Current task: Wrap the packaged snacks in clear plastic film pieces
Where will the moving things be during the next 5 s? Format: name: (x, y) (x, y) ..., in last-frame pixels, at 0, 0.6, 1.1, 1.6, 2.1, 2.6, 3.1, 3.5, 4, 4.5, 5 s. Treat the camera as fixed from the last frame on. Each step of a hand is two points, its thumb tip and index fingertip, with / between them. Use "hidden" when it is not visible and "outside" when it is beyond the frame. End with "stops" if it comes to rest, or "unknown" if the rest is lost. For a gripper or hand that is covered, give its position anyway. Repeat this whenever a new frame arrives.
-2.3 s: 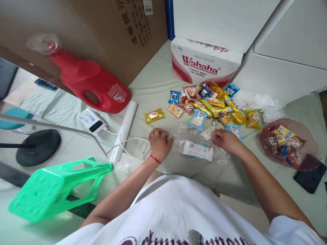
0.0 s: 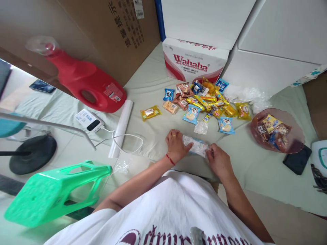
blue and white snack packet: (197, 146) (190, 143) (284, 129) (278, 127) (272, 125) (286, 127) (292, 119) stops
clear plastic film piece: (197, 146) (190, 144) (284, 130) (278, 128) (272, 126) (286, 129) (292, 120) stops
clear plastic film piece: (201, 127) (201, 127) (201, 127) (201, 127) (201, 127) (201, 127) (201, 127) (201, 127) (201, 127) (199, 129) (195, 139)
crumpled clear plastic film: hidden hidden hidden hidden hidden (259, 102) (258, 100) (230, 109) (270, 103) (262, 104) (262, 104)
left hand: (191, 143)/(183, 136) (195, 168)/(200, 167) (184, 161)/(185, 165) (174, 151)/(178, 152) (174, 151)/(178, 151) (175, 151)/(179, 150) (175, 151)/(180, 150) (179, 148)/(181, 146) (191, 136)/(195, 134) (197, 131)/(196, 133) (195, 141)/(193, 139)
right hand: (207, 151)/(207, 153) (199, 148)/(193, 146) (294, 132)/(290, 126) (260, 118)/(258, 117) (236, 127)/(239, 124) (276, 144)/(277, 145) (263, 101)/(262, 97) (227, 118)/(228, 118) (262, 111)/(261, 111) (203, 136)/(203, 132) (195, 137)/(195, 141)

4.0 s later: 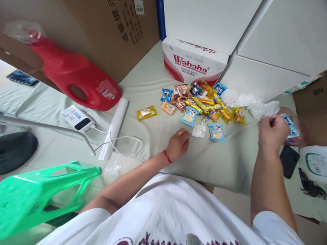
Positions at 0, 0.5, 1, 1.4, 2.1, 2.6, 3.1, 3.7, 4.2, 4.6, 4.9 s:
clear plastic film piece: (199, 130) (196, 132) (192, 142) (190, 142) (197, 143) (188, 136) (192, 139) (195, 148) (195, 153) (190, 151) (183, 150)
crumpled clear plastic film: (266, 110) (259, 109) stops
left hand: (189, 139)/(193, 136) (195, 134)/(194, 136) (193, 144)/(191, 142) (188, 141)/(188, 144) (184, 138)/(183, 142) (182, 140)/(178, 142) (179, 139)/(177, 144) (177, 138)/(175, 142) (191, 147)/(189, 139) (169, 153)/(168, 146) (160, 143)/(159, 142)
right hand: (258, 117)/(258, 117) (201, 139)/(201, 135) (193, 140)/(193, 144) (191, 146)/(192, 144) (196, 147)/(197, 147) (210, 146)/(209, 148) (205, 141)/(204, 142) (208, 138)/(207, 140) (212, 145)/(209, 147) (216, 142)/(214, 141) (201, 137)/(197, 135)

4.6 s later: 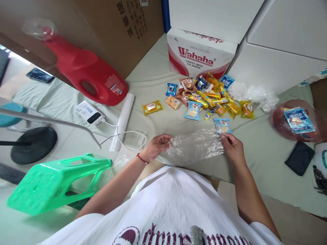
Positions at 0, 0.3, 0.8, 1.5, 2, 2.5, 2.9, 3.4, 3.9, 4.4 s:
clear plastic film piece: (195, 146) (187, 144) (190, 144) (190, 142) (196, 146) (200, 148) (195, 145) (190, 146) stops
bunch of yellow snack sticks: hidden hidden hidden hidden hidden (204, 101) (204, 101) (204, 95) (200, 98) (183, 140)
left hand: (174, 146)/(173, 139) (165, 137)/(164, 136) (178, 133)/(179, 134) (176, 128)/(176, 130) (174, 122)/(173, 121) (179, 132)/(183, 133) (181, 139)/(186, 130) (178, 141)/(184, 131) (179, 141)/(184, 132) (175, 142)/(180, 130)
right hand: (221, 136)/(220, 135) (206, 131)/(202, 129) (204, 140)/(200, 140) (204, 146)/(197, 144) (222, 181)/(214, 178) (175, 161)/(170, 154) (208, 125)/(201, 122) (207, 99)/(211, 96) (204, 104)/(207, 96) (189, 145)/(185, 134)

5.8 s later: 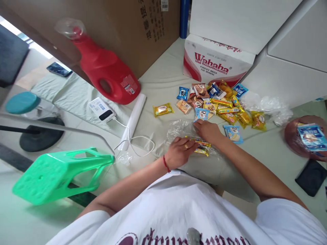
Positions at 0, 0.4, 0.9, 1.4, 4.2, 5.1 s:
clear plastic film piece: (192, 138) (192, 138) (184, 147) (199, 149) (309, 134) (309, 134)
bunch of yellow snack sticks: (201, 147) (200, 146) (194, 147) (201, 144) (309, 133) (309, 133)
clear plastic film piece: hidden hidden hidden hidden (283, 112) (206, 147)
left hand: (188, 149)/(194, 146) (193, 149)/(194, 145) (168, 140)/(175, 141) (189, 141)/(190, 148) (173, 155)/(179, 155) (207, 145)/(205, 145)
right hand: (199, 131)/(196, 128) (198, 131)/(198, 132) (196, 158)/(191, 158) (196, 159)/(191, 155) (278, 119)/(279, 117) (211, 150)/(210, 154)

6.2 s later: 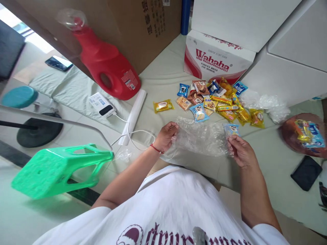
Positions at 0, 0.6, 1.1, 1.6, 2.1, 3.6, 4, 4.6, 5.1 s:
clear plastic film piece: (201, 138) (194, 143) (188, 143) (199, 144) (198, 143) (178, 142) (189, 141) (195, 146) (194, 154)
left hand: (181, 126)/(177, 128) (185, 130)/(181, 132) (163, 131)/(159, 127) (186, 166)/(184, 168) (181, 145)/(183, 133) (185, 142)/(189, 145) (180, 134)/(184, 130) (182, 136)/(185, 130) (190, 143)/(194, 132)
right hand: (228, 138)/(228, 139) (209, 139)/(208, 140) (204, 126)/(205, 127) (209, 124)/(209, 124) (215, 118)/(215, 112) (180, 155)/(172, 150) (212, 174)/(203, 173) (210, 173)/(203, 171) (205, 147)/(203, 137)

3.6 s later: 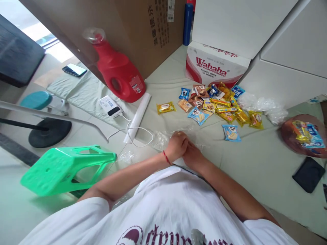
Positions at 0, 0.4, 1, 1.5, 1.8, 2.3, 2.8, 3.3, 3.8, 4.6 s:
clear plastic film piece: (179, 142) (190, 141) (196, 146) (195, 153) (194, 148) (197, 149) stops
bunch of yellow snack sticks: (223, 105) (223, 105) (223, 105) (223, 105) (223, 105) (223, 105) (226, 99) (236, 102) (239, 100) (193, 145)
left hand: (185, 140)/(189, 143) (180, 133)/(185, 130) (183, 136)/(186, 130) (190, 142)/(194, 132) (178, 130)/(183, 123) stops
right hand: (181, 154)/(173, 149) (212, 172)/(203, 171) (209, 171)/(203, 169) (205, 145)/(203, 136) (214, 143)/(211, 136) (230, 113)/(230, 109) (227, 103)/(230, 101) (235, 109)/(240, 107) (237, 108)/(242, 106) (195, 151)/(193, 138)

